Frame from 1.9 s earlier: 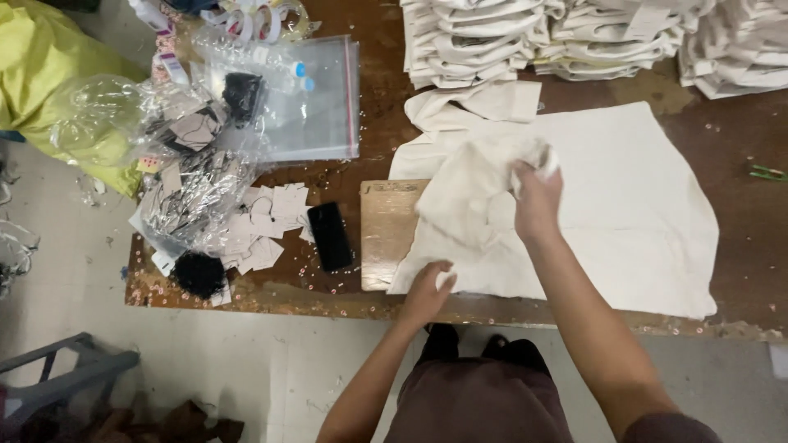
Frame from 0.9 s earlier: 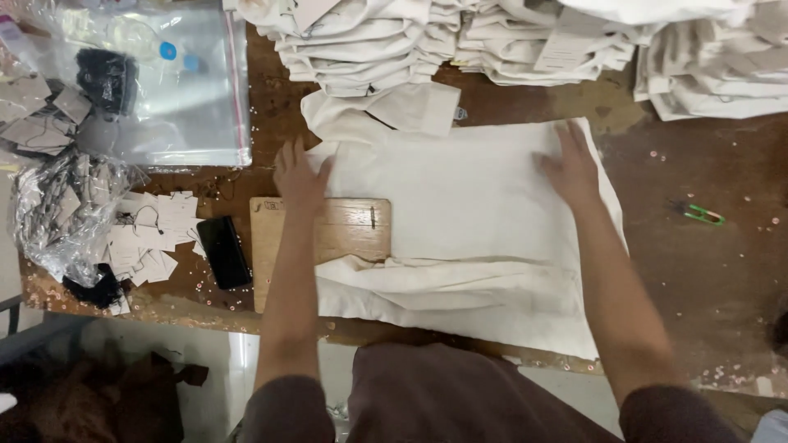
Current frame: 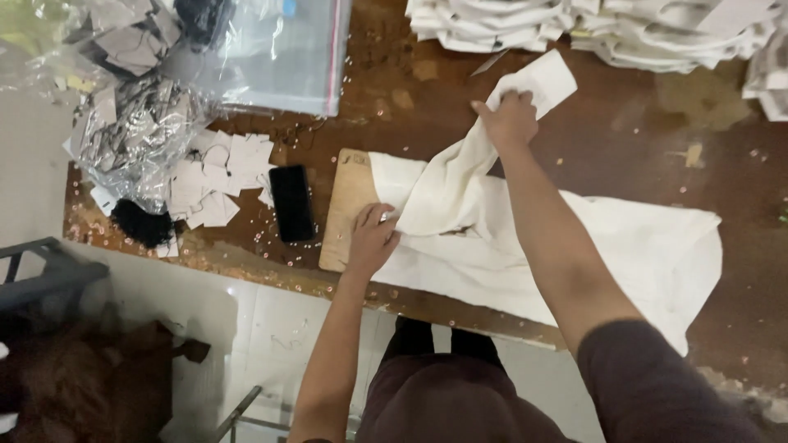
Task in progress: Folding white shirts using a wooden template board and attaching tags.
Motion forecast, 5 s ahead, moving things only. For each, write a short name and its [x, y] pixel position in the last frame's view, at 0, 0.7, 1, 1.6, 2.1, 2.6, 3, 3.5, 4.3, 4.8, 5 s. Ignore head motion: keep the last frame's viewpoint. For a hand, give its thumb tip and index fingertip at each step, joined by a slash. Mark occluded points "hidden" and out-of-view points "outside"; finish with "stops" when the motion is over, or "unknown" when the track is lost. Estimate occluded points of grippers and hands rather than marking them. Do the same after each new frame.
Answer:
white long-sleeved shirt: [517, 246] [530, 244] [530, 246] [483, 243] [465, 215] [460, 223] [453, 227] [458, 214] [453, 216] [433, 172] [455, 203]
wooden template board: [351, 207] [351, 207] [351, 207] [351, 207] [351, 207] [351, 207] [351, 207] [351, 207] [351, 207] [456, 254] [506, 276]
left hand: [399, 237]/[401, 224] [418, 273]/[429, 268] [401, 268]/[401, 259] [501, 271]/[496, 248] [666, 305]/[665, 288] [656, 355]/[664, 338] [668, 373]/[676, 339] [579, 336]/[573, 335] [352, 286]/[358, 289] [360, 310]/[354, 326] [424, 343]/[419, 336]
right hand: [483, 101]/[506, 104] [461, 236]/[463, 219] [441, 218]/[464, 187] [680, 252]/[694, 241] [715, 281]/[721, 262] [639, 293]/[641, 264] [679, 277]/[695, 260] [657, 315]/[627, 301] [375, 199]/[356, 190] [431, 179]/[425, 156] [477, 194]/[463, 191]

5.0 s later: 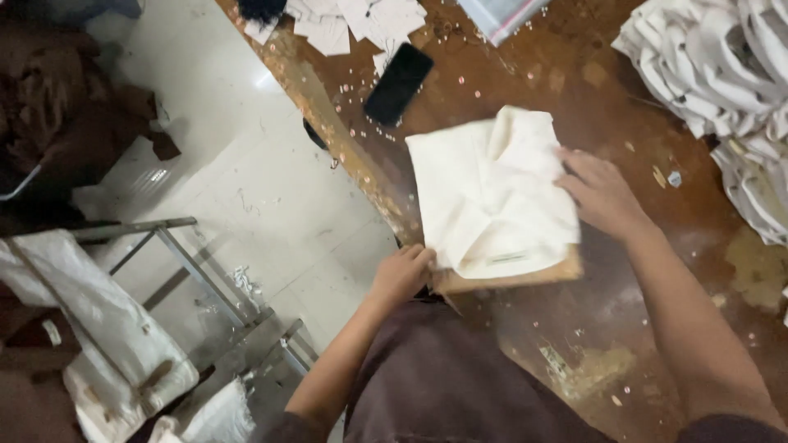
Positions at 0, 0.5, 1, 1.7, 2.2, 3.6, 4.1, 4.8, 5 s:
white long-sleeved shirt: [492, 197] [481, 181] [490, 170] [489, 150] [490, 179] stops
wooden template board: [517, 273] [543, 257] [603, 302] [647, 298] stops
paper hang tag with string: hidden hidden hidden hidden outside [507, 268] [520, 295] [514, 273] [513, 270]
left hand: [425, 269]/[429, 261] [452, 261]/[441, 253] [475, 260]/[454, 253] [383, 77]/[372, 81] outside [487, 278]/[494, 265] [530, 310]/[538, 273] [525, 282]/[517, 252] [526, 281]/[516, 250]
right hand: [571, 190]/[563, 179] [519, 283]/[514, 287] [641, 371]/[640, 372] [430, 132]/[463, 109] [430, 116]/[464, 91] [532, 286]/[532, 280] [596, 235]/[603, 218] [492, 280]/[522, 253] [491, 280]/[524, 251]

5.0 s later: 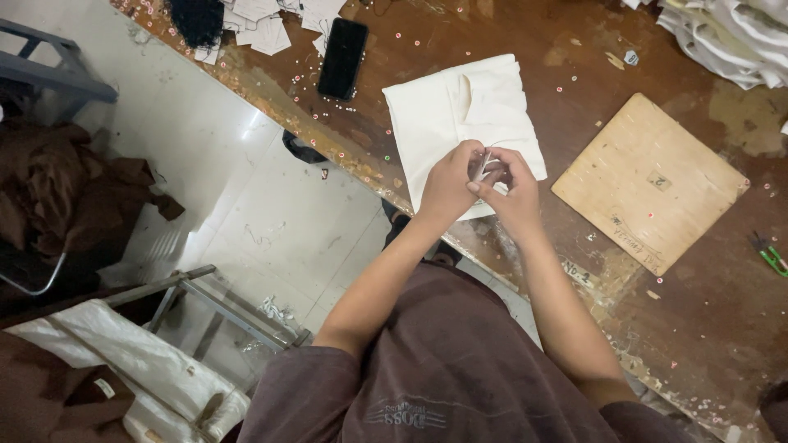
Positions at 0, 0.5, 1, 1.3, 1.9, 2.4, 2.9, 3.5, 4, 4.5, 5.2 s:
paper hang tag with string: [485, 170] [471, 147] [444, 111] [460, 97] [457, 114] [445, 143] [481, 186] [545, 222] [529, 232] [514, 233] [492, 233]
paper hang tag: hidden hidden [444, 125] [415, 111] [339, 105] outside stops
left hand: [499, 174]/[482, 151] [484, 160]/[469, 126] [448, 128]/[434, 83] [413, 94]/[409, 71] [320, 70]/[318, 50] [362, 18]/[366, 24] [467, 191]/[460, 191] [473, 205]/[475, 198] [479, 206]/[487, 202] [469, 176]/[469, 180] [479, 200]/[480, 176]
right hand: [468, 185]/[489, 149] [456, 161]/[471, 129] [437, 112]/[447, 88] [443, 95]/[455, 81] [442, 102]/[445, 103] [433, 132]/[436, 131] [531, 128]/[531, 129] [498, 215]/[498, 210] [480, 210]/[493, 203] [484, 238]/[482, 222] [496, 228]/[494, 226]

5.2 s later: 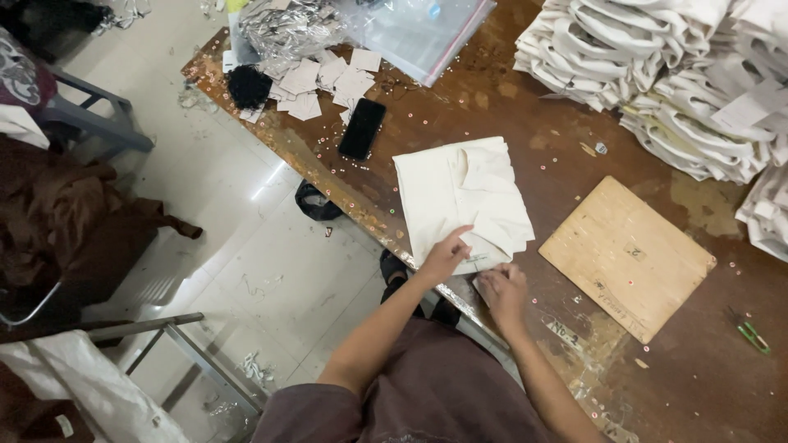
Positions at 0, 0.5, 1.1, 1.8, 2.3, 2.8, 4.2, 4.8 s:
white long-sleeved shirt: [462, 203] [461, 202] [458, 204] [457, 196] [460, 185] [458, 182] outside outside
paper hang tag with string: [481, 283] [476, 281] [473, 283] [467, 274] [466, 207] [466, 202] outside outside
left hand: [469, 247]/[471, 227] [471, 261]/[483, 240] [473, 261]/[482, 242] [445, 261]/[449, 242] [432, 244]/[427, 225] [436, 220]/[404, 214] outside [631, 90]/[633, 78]
right hand: [485, 276]/[483, 275] [478, 263]/[479, 260] [476, 262]/[476, 258] [472, 278]/[478, 269] [508, 229]/[514, 220] [505, 175]/[524, 177] outside outside

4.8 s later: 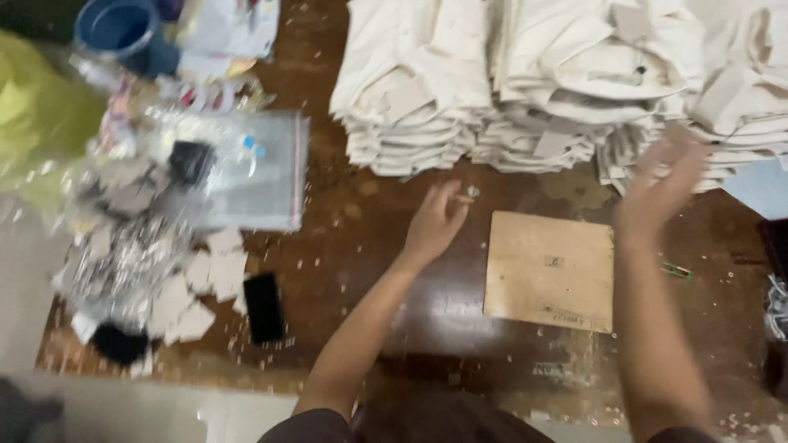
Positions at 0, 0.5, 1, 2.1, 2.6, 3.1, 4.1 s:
white long-sleeved shirt: hidden outside outside outside [468, 412] [546, 326] [446, 264]
left hand: [464, 203]/[459, 183] outside outside outside outside [380, 401]/[380, 395] [384, 227]/[384, 209]
right hand: [644, 149]/[637, 141] outside outside outside [573, 416]/[573, 415] unknown

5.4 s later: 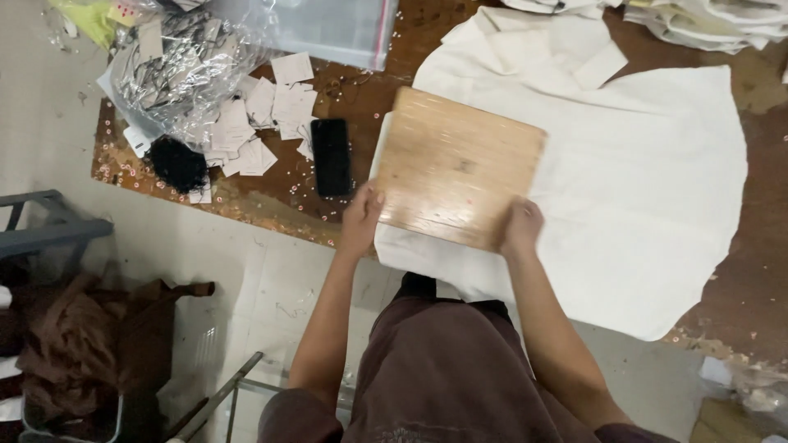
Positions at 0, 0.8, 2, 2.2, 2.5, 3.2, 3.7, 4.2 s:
wooden template board: [459, 170] [423, 150] stops
white long-sleeved shirt: [579, 185] [560, 213] [571, 180] [577, 172] [585, 160] [565, 174] [549, 192] [562, 197]
left hand: [377, 195]/[374, 181] [426, 282]/[411, 268] [446, 245]/[438, 244] [463, 175]/[464, 167] [458, 199]/[459, 182] [480, 63]/[466, 51] [424, 181]/[425, 176] [425, 186]/[436, 174]
right hand: [518, 201]/[521, 198] [590, 322]/[566, 306] [465, 294]/[480, 261] [547, 183]/[554, 171] [661, 216]/[695, 194] [695, 109]/[702, 95] [604, 162]/[612, 159] [579, 213]/[573, 199]

